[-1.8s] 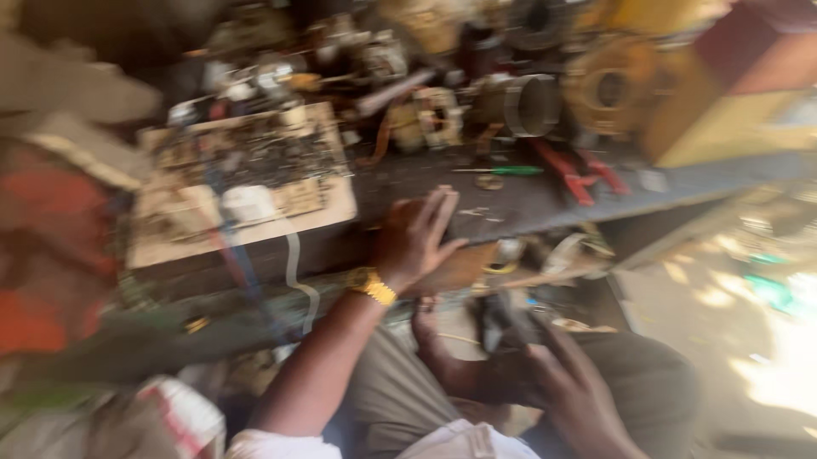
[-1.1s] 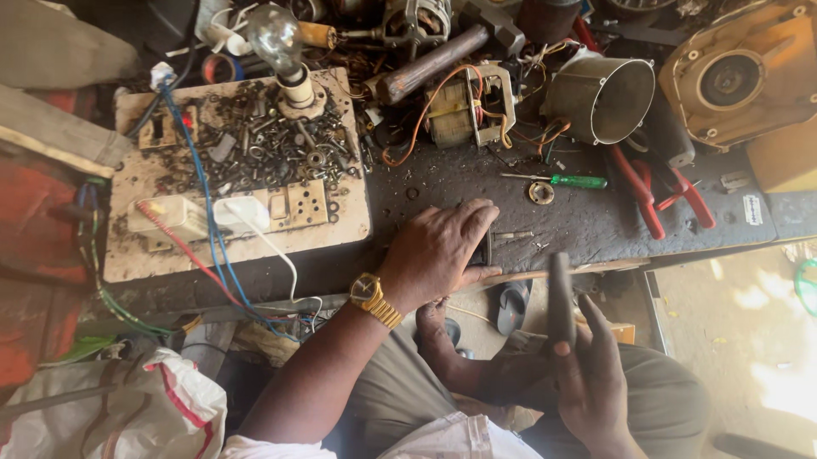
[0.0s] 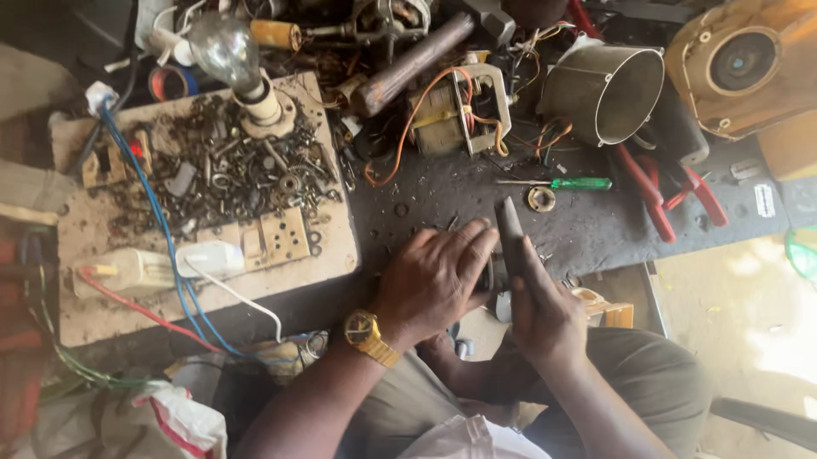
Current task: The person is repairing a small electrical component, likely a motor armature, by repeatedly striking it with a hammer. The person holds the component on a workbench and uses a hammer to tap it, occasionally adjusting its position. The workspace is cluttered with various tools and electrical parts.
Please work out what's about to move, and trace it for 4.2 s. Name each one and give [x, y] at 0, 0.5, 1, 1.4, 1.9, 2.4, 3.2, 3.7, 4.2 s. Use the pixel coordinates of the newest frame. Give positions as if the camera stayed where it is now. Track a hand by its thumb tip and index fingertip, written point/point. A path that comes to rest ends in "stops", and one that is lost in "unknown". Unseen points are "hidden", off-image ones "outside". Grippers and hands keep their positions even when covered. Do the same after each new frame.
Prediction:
flat metal file: [514, 247] [524, 283] [638, 317] [613, 340] [538, 304] [523, 289] [552, 281] [605, 336] [568, 323]
left hand: [492, 303]/[494, 231] [484, 298]/[486, 230] [493, 299]/[494, 243] [503, 311]/[494, 245] [509, 310]/[495, 241] [494, 293]/[494, 231] [499, 291]/[499, 243] [507, 301]/[491, 243] [503, 300]/[494, 227]
right hand: [520, 283]/[528, 241] [527, 315]/[522, 261] [640, 349]/[647, 311] [616, 379]/[630, 337] [543, 339]/[554, 302] [525, 311]/[531, 274] [561, 317]/[577, 278] [613, 373]/[628, 333] [583, 365]/[584, 326]

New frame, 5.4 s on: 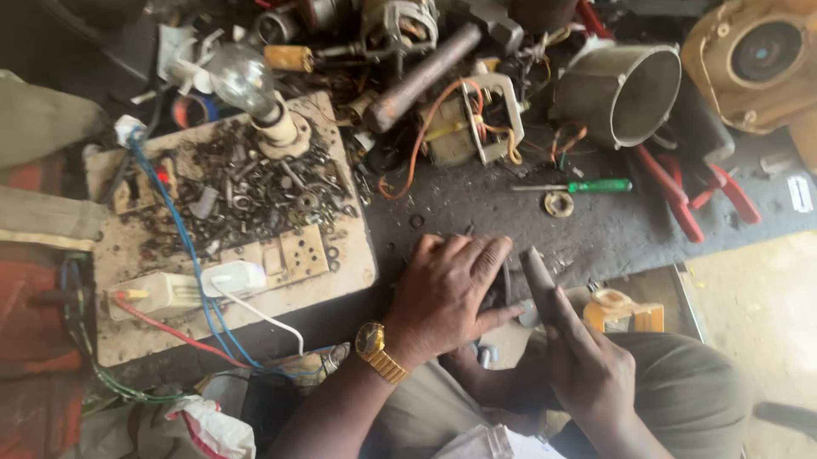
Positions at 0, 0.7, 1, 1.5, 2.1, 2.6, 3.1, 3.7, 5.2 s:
flat metal file: [545, 295] [704, 333] [665, 323] [573, 299] [547, 295] [670, 312] [574, 313] [534, 269] [599, 310]
motor armature with steel shaft: [485, 282] [490, 278] [486, 281] [486, 280] [485, 277] [484, 272] [480, 271] [476, 262] [482, 267]
left hand: [524, 310]/[501, 232] [538, 314]/[513, 238] [535, 309]/[511, 238] [534, 312]/[509, 237] [526, 317]/[508, 245] [515, 294]/[508, 246] [523, 300]/[501, 238] [514, 293]/[496, 230] [521, 295]/[508, 240]
right hand: [553, 322]/[558, 283] [730, 376]/[701, 332] [688, 362]/[678, 319] [585, 340]/[594, 297] [552, 321]/[556, 285] [676, 361]/[715, 328] [587, 356]/[600, 319] [541, 300]/[543, 261] [612, 353]/[626, 312]

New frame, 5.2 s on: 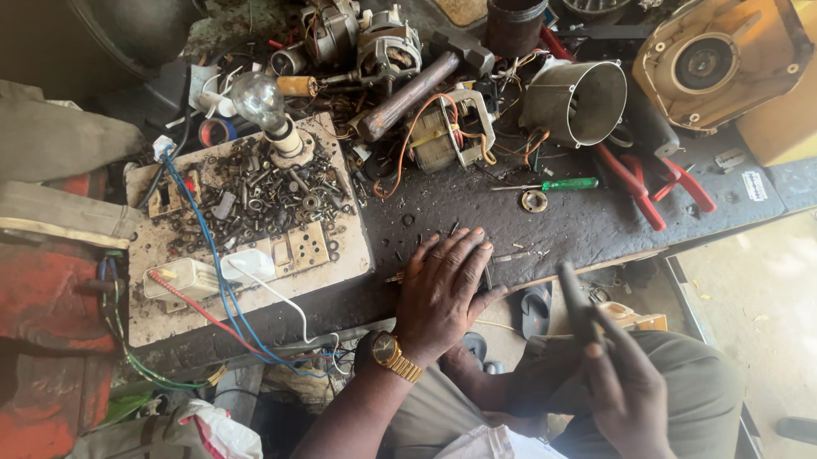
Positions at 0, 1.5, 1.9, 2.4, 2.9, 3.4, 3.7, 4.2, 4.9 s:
flat metal file: [578, 310] [608, 274] [550, 289] [566, 218] [517, 200] [511, 195] [515, 206] [521, 211] [514, 177]
motor armature with steel shaft: [465, 266] [459, 259] [466, 269] [456, 251] [444, 258] [435, 257] [439, 261] [441, 264] [441, 214]
left hand: [502, 292]/[486, 240] [487, 284]/[486, 258] [498, 285]/[482, 240] [488, 271]/[473, 231] [480, 277]/[464, 237] [475, 274]/[458, 233] [474, 279]/[458, 238] [479, 275]/[459, 227] [481, 234]/[464, 176]
right hand: [593, 349]/[603, 310] [613, 312]/[624, 279] [563, 327]/[570, 290] [576, 256]/[596, 208] [553, 198]/[561, 170] [549, 187]/[557, 177] [552, 198]/[559, 193] [555, 208]/[563, 200] [597, 124]/[596, 113]

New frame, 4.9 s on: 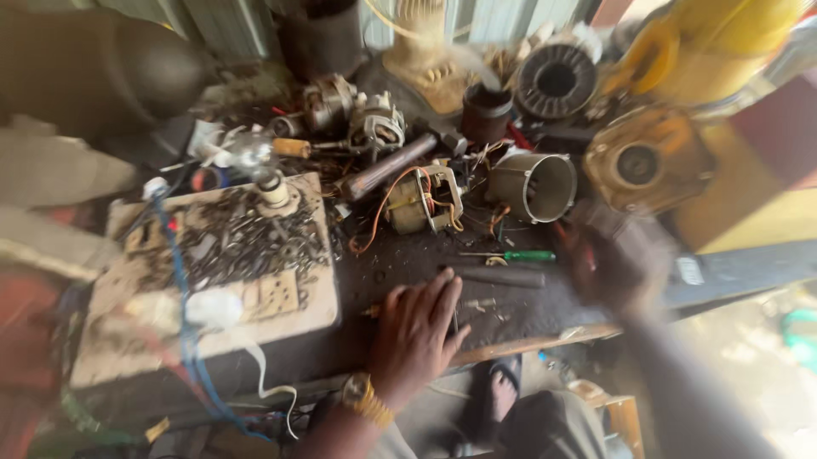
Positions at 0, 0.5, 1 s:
motor armature with steel shaft: [431, 307] [419, 332] [442, 363]
spool of copper wire: [557, 82] [553, 64] [588, 80]
left hand: [471, 328]/[455, 273] [432, 322]/[432, 310] [474, 390]/[449, 323]
right hand: [580, 232]/[578, 224] [574, 44]/[578, 38] [660, 65]/[646, 54]

